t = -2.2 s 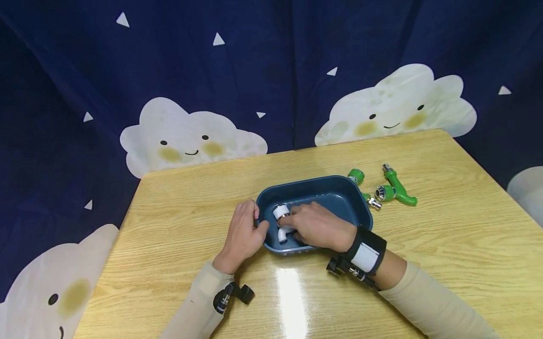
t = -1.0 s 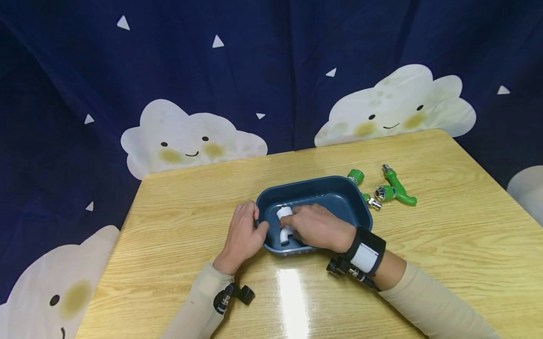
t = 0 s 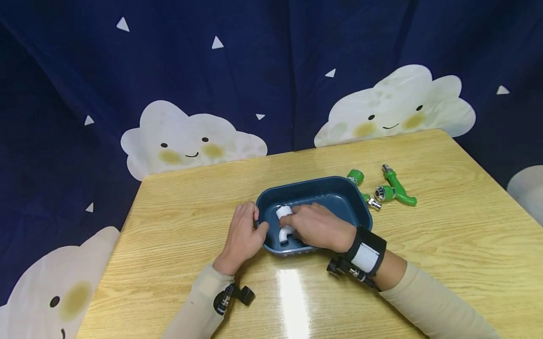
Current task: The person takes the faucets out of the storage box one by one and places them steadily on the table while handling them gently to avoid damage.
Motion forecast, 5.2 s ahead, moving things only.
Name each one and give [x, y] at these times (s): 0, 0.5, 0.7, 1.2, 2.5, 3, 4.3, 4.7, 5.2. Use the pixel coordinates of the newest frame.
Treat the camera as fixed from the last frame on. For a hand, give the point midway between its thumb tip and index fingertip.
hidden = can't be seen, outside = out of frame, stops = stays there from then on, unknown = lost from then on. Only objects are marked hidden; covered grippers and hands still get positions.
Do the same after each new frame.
white plastic faucet: [287, 223] [287, 222] [287, 221] [285, 220] [293, 215] [296, 214] [299, 209] [301, 207] [303, 205]
right hand: [288, 228] [289, 227] [290, 226] [287, 227] [296, 222] [298, 221] [302, 217] [304, 214] [306, 212]

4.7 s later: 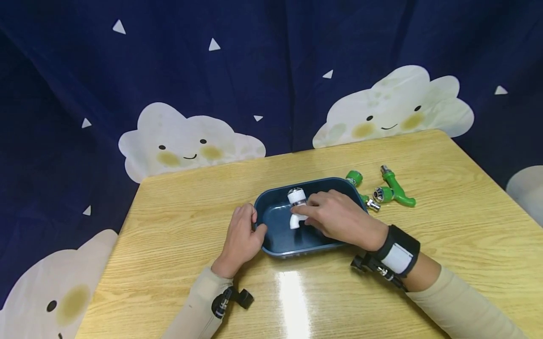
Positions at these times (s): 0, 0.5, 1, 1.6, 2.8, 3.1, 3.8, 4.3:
white plastic faucet: [299, 209] [301, 206] [303, 203] [306, 199] [311, 192] [313, 189] [318, 185] [320, 183]
right hand: [302, 216] [304, 213] [305, 210] [307, 206] [312, 200] [314, 198] [320, 193] [322, 191]

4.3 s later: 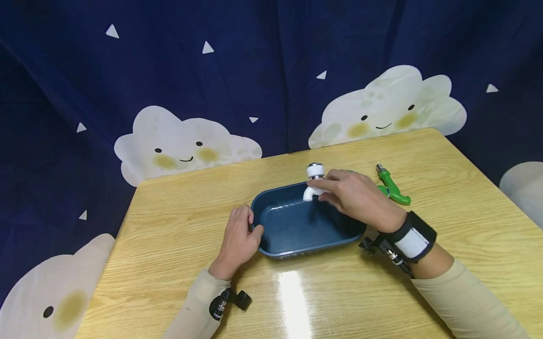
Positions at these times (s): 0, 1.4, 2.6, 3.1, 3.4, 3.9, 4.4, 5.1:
white plastic faucet: [316, 183] [324, 177] [333, 171] [338, 168] [340, 167] [344, 165] [349, 162] [353, 160]
right hand: [318, 191] [324, 183] [332, 177] [336, 175] [338, 173] [341, 172] [346, 170] [350, 167]

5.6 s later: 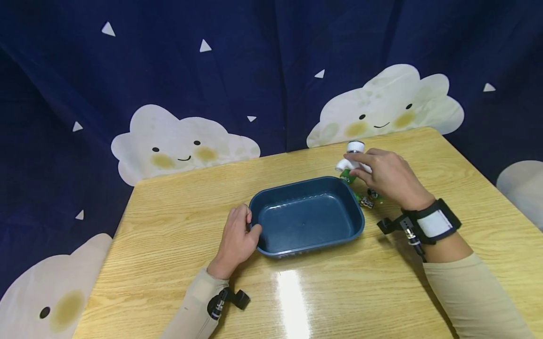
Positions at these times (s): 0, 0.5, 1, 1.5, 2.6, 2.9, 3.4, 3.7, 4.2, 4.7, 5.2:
white plastic faucet: [353, 158] [356, 158] [360, 157] [365, 156] [374, 155] [378, 155] [382, 155] [384, 156] [389, 156] [391, 156] [395, 157]
right hand: [350, 165] [353, 164] [357, 164] [360, 163] [371, 161] [374, 161] [377, 160] [378, 160] [382, 160] [386, 160] [389, 161]

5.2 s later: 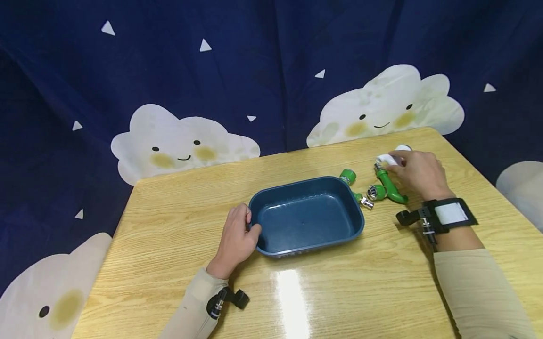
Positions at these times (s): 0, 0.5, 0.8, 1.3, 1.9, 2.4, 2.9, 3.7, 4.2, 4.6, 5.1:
right hand: [389, 161] [392, 162] [394, 162] [397, 164] [400, 166] stops

